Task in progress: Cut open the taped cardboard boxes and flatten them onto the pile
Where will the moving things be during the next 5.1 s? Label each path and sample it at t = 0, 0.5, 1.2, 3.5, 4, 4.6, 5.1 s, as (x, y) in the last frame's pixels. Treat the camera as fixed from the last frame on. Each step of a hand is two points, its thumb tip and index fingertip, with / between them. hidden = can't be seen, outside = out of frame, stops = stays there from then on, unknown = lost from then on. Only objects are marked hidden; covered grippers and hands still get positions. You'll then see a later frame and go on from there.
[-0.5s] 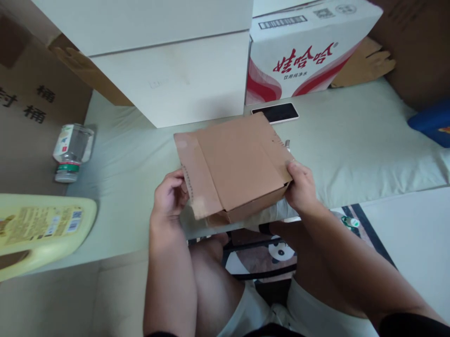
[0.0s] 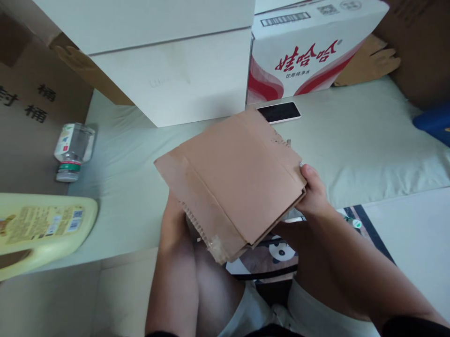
small brown cardboard box: (233, 183) (223, 170) (237, 141) (225, 208) (233, 220) (234, 201) (249, 223)
right hand: (300, 164)/(278, 167) (295, 161)/(284, 159) (266, 177)/(281, 149) (277, 162)/(275, 151) (286, 175)/(280, 178) (313, 151)/(294, 143) (295, 177)/(288, 181)

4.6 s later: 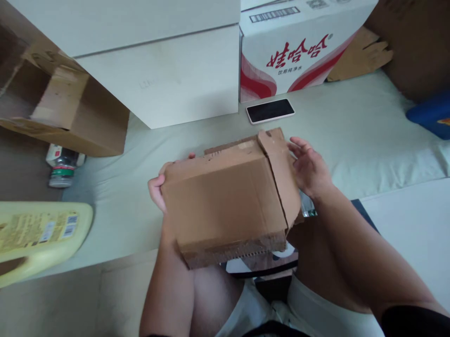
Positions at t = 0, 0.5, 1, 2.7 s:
small brown cardboard box: (229, 201) (249, 222) (249, 226) hidden
left hand: (163, 174)/(174, 176) (196, 180)/(206, 177) (198, 183)/(213, 181) (166, 168)/(187, 162)
right hand: (306, 149)/(287, 142) (288, 175)/(282, 179) (297, 195)/(306, 196) unknown

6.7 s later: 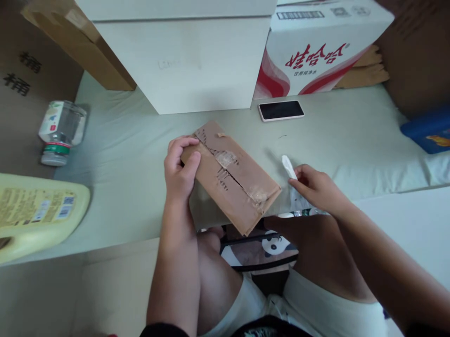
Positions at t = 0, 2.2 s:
small brown cardboard box: (232, 178) (255, 145)
left hand: (197, 153)/(197, 145) (208, 150)/(212, 161)
right hand: (288, 180)/(290, 179) (263, 181)/(273, 175)

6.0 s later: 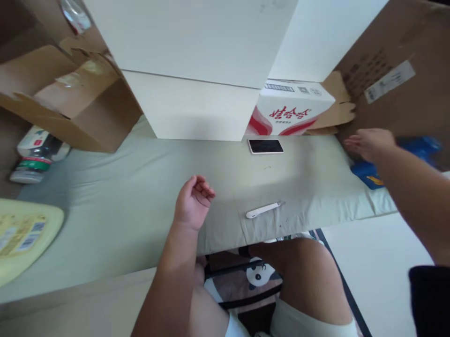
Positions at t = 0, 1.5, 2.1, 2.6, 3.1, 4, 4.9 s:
white utility knife: (264, 210) (264, 210) (264, 210) (264, 210) (264, 210) (265, 213) (278, 225)
small brown cardboard box: (76, 98) (201, 204) (215, 202) (206, 216) (170, 162) (214, 179) (222, 181)
left hand: (197, 175)/(201, 181) (143, 187)/(152, 174) (158, 187)/(159, 176) (179, 191)/(173, 179) (125, 185)/(157, 181) (203, 192)/(206, 181) (211, 196)/(215, 183)
right hand: (347, 124)/(341, 121) (219, 223)/(216, 194) (254, 194)/(251, 207) (249, 229)/(219, 220) (237, 228)/(223, 189) (273, 216)/(270, 214) (255, 221)/(255, 223)

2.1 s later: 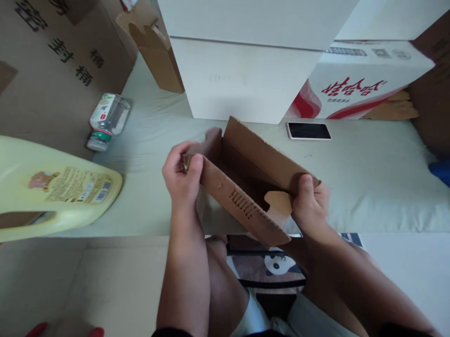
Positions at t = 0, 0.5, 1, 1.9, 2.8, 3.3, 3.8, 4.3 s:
white utility knife: (314, 198) (314, 198) (314, 198) (300, 202) (341, 213) (323, 232) (334, 232) (313, 194)
small brown cardboard box: (250, 183) (241, 197) (209, 140) (255, 161) (252, 167) (253, 167) (255, 167) (233, 157)
left hand: (201, 157)/(199, 148) (219, 165)/(213, 152) (168, 155)/(193, 156) (241, 169)/(242, 158) (247, 175)/(253, 162) (248, 175)/(254, 163) (244, 174)/(253, 163) (169, 158)/(197, 161)
right hand: (303, 176)/(291, 192) (299, 213)/(257, 200) (280, 210)/(264, 167) (309, 206)/(305, 204) (304, 206)/(304, 207) (299, 218)/(284, 214) (310, 226)/(291, 223) (295, 203)/(294, 189)

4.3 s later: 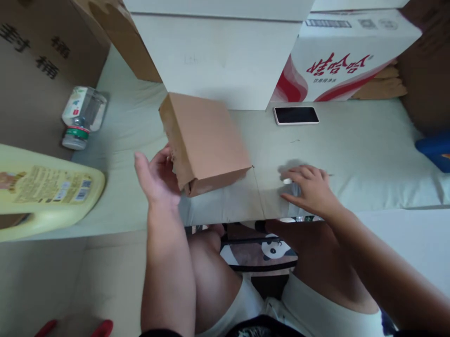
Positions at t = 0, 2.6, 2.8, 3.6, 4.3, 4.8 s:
small brown cardboard box: (204, 143) (399, 167) hidden hidden hidden hidden
small brown cardboard box: hidden (99, 36) (99, 36) (60, 68) (165, 166) hidden
left hand: (141, 150)/(177, 153) (234, 154)/(242, 154) (231, 149)/(239, 154) (162, 149)/(162, 140) (90, 169)/(100, 159) (197, 133)/(203, 130)
right hand: (282, 188)/(281, 175) outside unknown

